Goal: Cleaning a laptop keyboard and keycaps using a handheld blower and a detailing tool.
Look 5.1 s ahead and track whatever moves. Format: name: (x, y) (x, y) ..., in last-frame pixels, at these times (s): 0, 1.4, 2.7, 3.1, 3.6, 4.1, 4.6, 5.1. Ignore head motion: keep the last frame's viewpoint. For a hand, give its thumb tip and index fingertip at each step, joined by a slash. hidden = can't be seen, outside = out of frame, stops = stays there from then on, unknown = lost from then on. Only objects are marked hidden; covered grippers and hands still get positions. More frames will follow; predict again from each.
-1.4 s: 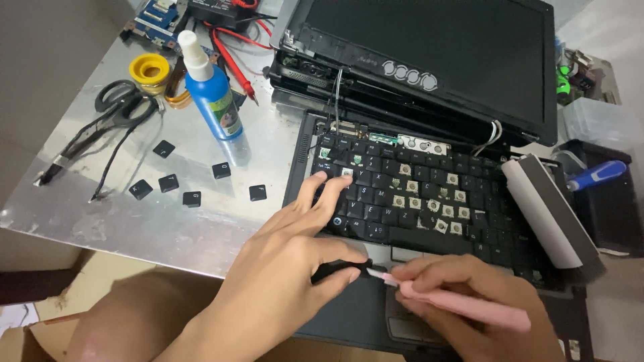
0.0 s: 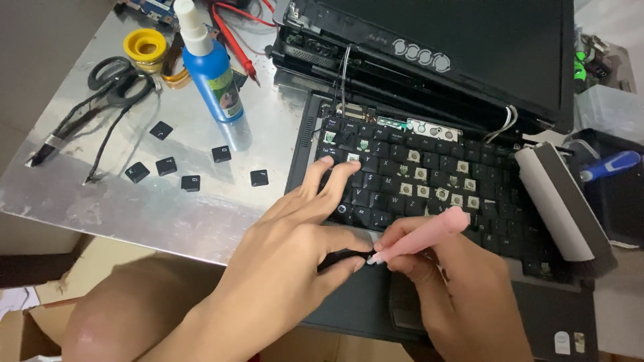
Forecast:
pink detailing tool: (418, 238) (550, 236) (420, 249) (428, 256) (438, 257) (424, 257) (416, 254) (416, 254)
black keycap: (366, 255) hidden hidden (436, 300) (441, 293) hidden hidden hidden
left hand: (356, 261)/(365, 258) (383, 274)/(372, 275) outside/(454, 302) (452, 320)/(468, 291) (448, 313)/(465, 286) (402, 267)/(410, 238) (411, 261)/(411, 245) (414, 243)/(420, 246)
right hand: (403, 247)/(390, 252) (542, 241)/(539, 233) (443, 312)/(431, 267) (429, 284)/(431, 252) (438, 289)/(433, 260) (532, 210)/(515, 203) (477, 196)/(469, 205) (488, 199)/(478, 202)

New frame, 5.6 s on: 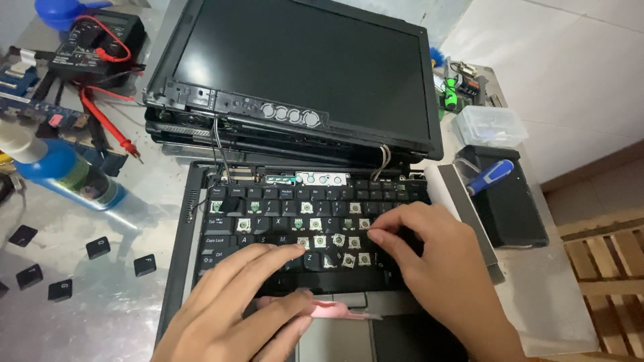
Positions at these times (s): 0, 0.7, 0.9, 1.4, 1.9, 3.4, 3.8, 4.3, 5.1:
white and grey cleaning kit case: (463, 216) (499, 234) (509, 254) (501, 251) stops
left hand: (305, 306)/(312, 305) (309, 310)/(317, 304) (315, 309)/(324, 301) (315, 309)/(323, 307) (318, 316)/(320, 302) (341, 232)/(339, 227) (332, 250)/(331, 244) (337, 265)/(335, 257) (335, 251)/(337, 248)
right hand: (376, 234)/(374, 234) (394, 241)/(386, 228) (393, 240)/(389, 231) (488, 232)/(487, 228) (507, 234)/(499, 233) (372, 242)/(367, 233) (380, 247)/(380, 246) (383, 241)/(382, 241) (381, 231)/(385, 240)

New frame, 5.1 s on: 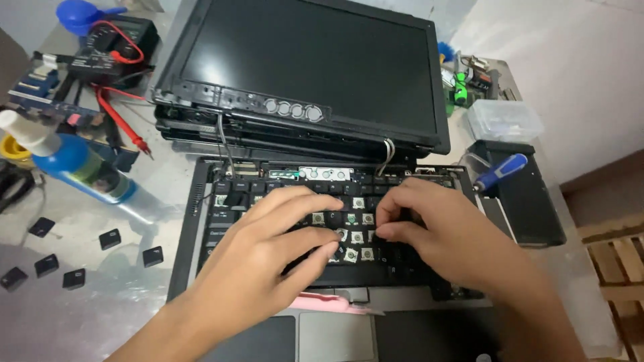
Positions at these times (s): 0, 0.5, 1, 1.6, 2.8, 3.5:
left hand: (331, 246)/(335, 243) (333, 244)/(339, 240) (334, 245)/(337, 242) (328, 246)/(336, 240) (363, 302)/(362, 243) (371, 312)/(361, 235)

